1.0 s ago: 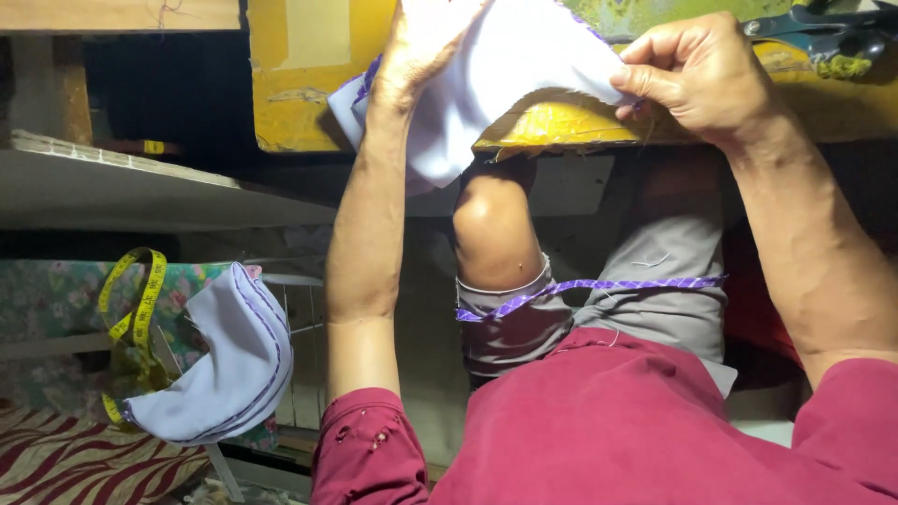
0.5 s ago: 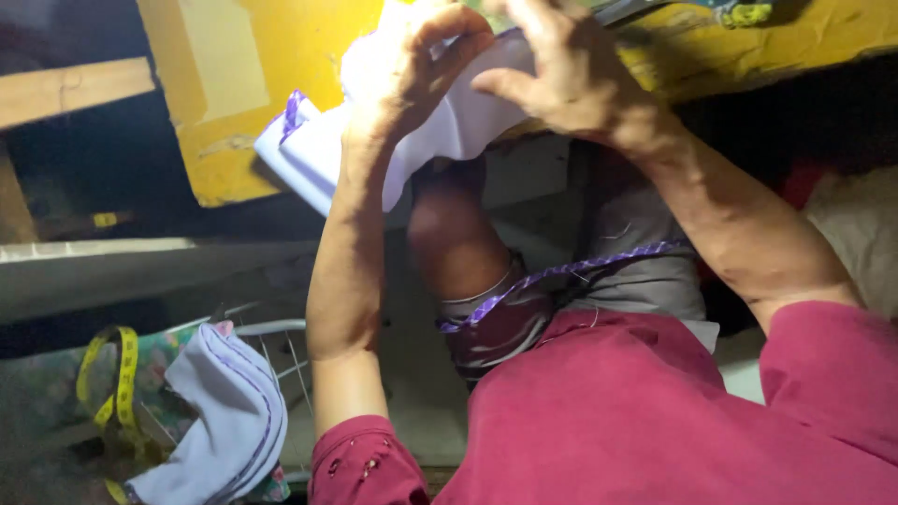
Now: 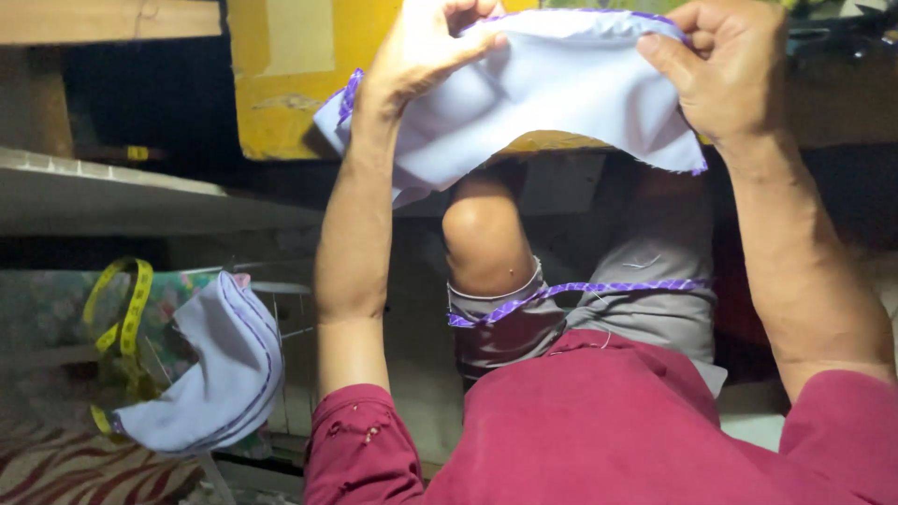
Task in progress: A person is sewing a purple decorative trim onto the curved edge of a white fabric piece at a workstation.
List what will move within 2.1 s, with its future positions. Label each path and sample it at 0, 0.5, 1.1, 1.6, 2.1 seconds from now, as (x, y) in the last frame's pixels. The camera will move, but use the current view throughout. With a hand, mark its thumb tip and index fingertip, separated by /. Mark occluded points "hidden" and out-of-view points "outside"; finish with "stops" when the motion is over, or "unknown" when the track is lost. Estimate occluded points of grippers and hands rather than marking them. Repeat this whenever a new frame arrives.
white fabric piece with purple trim: (540, 87) (525, 91) (513, 107) (507, 103) (440, 63)
left hand: (502, 39)/(491, 32) (482, 35)/(476, 24) (511, 41)/(504, 18) (401, 95)/(406, 92) (323, 47)/(306, 28)
right hand: (639, 40)/(648, 38) (632, 37)/(646, 32) (536, 31)/(526, 10) (533, 22)/(540, 25) (523, 27)/(523, 7)

